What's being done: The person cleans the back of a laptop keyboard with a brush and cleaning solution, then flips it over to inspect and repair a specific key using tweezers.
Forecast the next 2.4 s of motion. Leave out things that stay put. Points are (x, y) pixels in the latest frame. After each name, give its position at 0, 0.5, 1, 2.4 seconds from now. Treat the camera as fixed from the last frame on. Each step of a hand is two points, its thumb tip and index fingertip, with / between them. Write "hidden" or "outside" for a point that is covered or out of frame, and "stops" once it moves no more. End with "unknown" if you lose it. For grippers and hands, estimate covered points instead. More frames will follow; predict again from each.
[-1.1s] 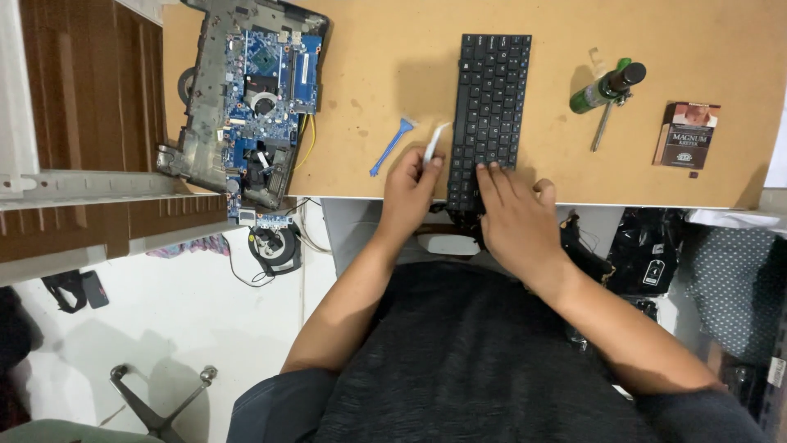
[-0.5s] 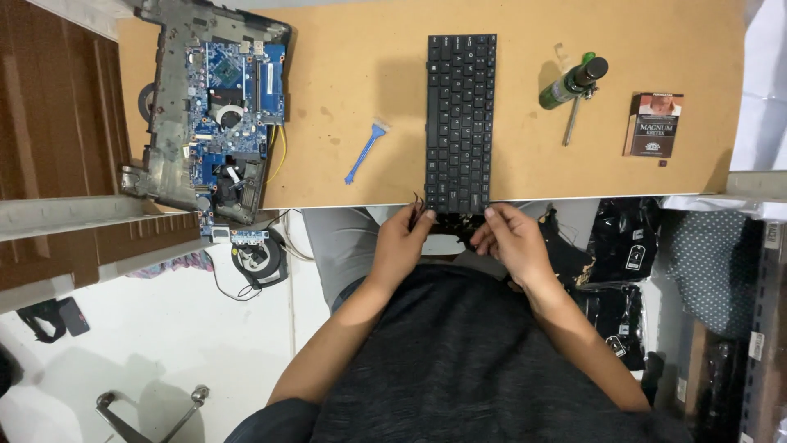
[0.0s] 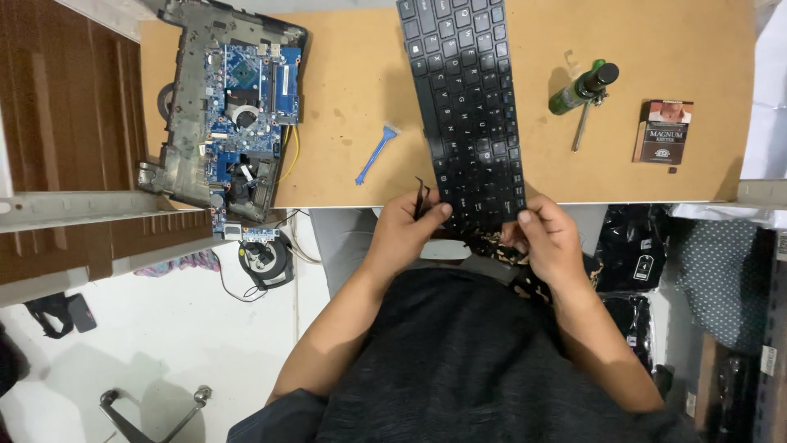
black laptop keyboard: (467, 108) (453, 123) (452, 161) (478, 161)
curved metal tweezers: (421, 199) (356, 187) (317, 197) (342, 142)
left hand: (445, 207)/(444, 205) (386, 180)/(375, 141) (345, 186)/(355, 176) (376, 174)/(370, 157)
right hand: (525, 211)/(515, 215) (532, 195)/(531, 178) (547, 160)/(537, 168) (570, 162)/(566, 145)

